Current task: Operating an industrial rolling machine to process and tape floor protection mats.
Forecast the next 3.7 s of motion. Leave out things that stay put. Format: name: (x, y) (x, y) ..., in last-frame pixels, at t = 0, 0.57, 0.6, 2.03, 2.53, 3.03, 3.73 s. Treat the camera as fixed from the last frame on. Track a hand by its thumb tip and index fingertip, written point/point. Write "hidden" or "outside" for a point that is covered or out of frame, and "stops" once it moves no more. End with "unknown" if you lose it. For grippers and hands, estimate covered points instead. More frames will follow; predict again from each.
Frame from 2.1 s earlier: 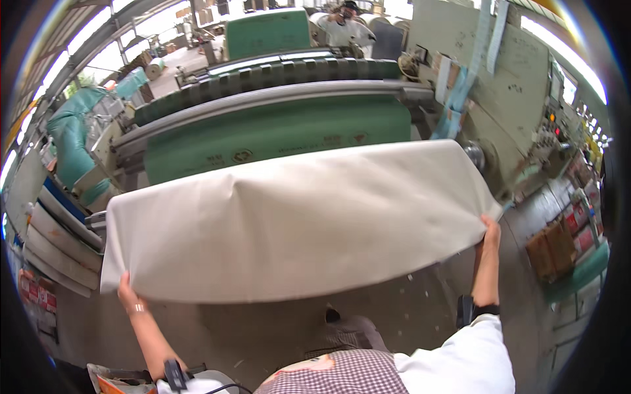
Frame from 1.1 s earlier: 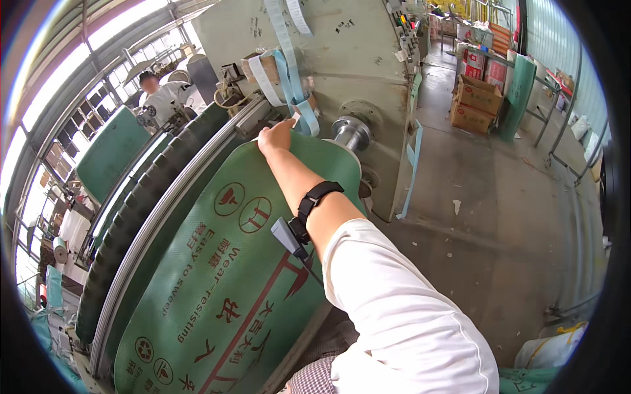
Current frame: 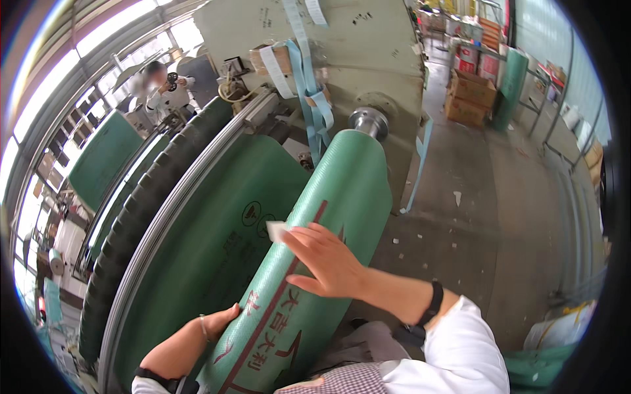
green floor protection mat with white backing: (306, 266) (298, 270) (294, 273) (239, 375) (275, 333) hidden outside
small white sticker: (277, 230) hidden hidden hidden (347, 278) hidden hidden
left hand: (236, 304)/(264, 317) (227, 379)/(224, 339) (223, 372)/(219, 339) outside outside outside outside
right hand: (291, 278)/(285, 229) (364, 231)/(341, 230) (352, 236)/(345, 227) (272, 336)/(263, 309) (380, 127)/(383, 130) outside outside

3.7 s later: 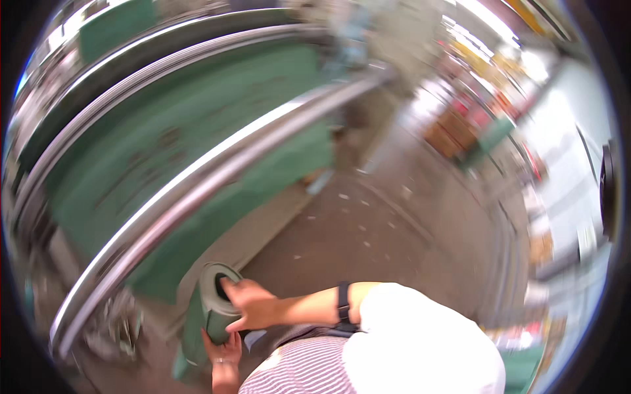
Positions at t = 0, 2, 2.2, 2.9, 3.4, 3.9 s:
green floor protection mat with white backing: (187, 158) (219, 123) (240, 130) (323, 170) (273, 94) (306, 89)
left hand: (203, 331)/(218, 328) (279, 282)/(281, 286) (271, 269)/(276, 274) (94, 392)/(93, 388) (334, 124)/(311, 97) (336, 117)/(306, 111)
right hand: (234, 327)/(223, 282) (317, 121)/(309, 122) (350, 169)/(346, 171) (404, 67)/(392, 70) (371, 48)/(363, 45) (441, 55)/(440, 48)

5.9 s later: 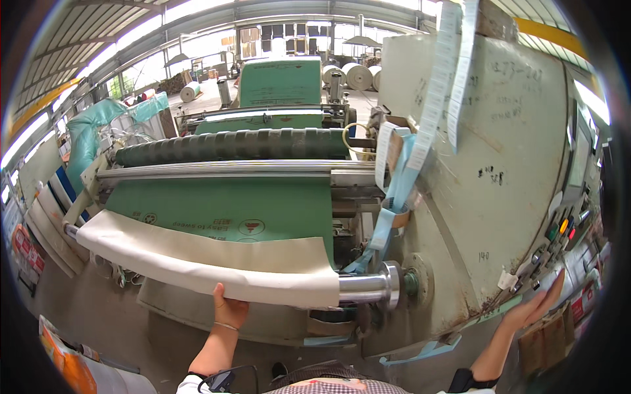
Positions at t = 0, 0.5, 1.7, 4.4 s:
green floor protection mat with white backing: (212, 264) (211, 267) (201, 277) (201, 277)
left hand: (218, 284)/(233, 276) (215, 283)/(230, 275) (251, 245)/(243, 223) (248, 304)/(237, 287)
right hand: (547, 290)/(564, 273) (549, 263)/(558, 248) (549, 262)/(556, 250) unknown

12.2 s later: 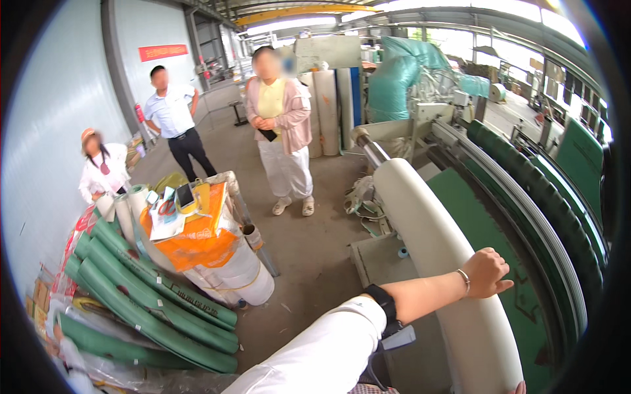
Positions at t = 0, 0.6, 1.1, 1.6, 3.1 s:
green floor protection mat with white backing: (454, 271) (468, 303) (484, 335) (451, 277) (465, 280)
left hand: (505, 292)/(495, 279) (457, 343)/(499, 305) (446, 340)/(485, 302) (453, 340)/(495, 300) (478, 309)/(491, 289)
right hand: (516, 391)/(522, 383) outside (468, 383)/(462, 373) (487, 381)/(479, 371) (451, 386)/(449, 381)

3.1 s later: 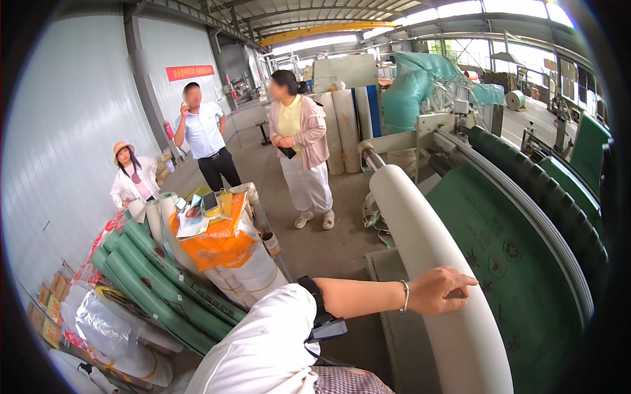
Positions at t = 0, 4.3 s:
green floor protection mat with white backing: (444, 271) (417, 258)
left hand: (459, 302)/(473, 281) (446, 269)/(456, 240)
right hand: (445, 391)/(445, 387) (489, 368)/(509, 364)

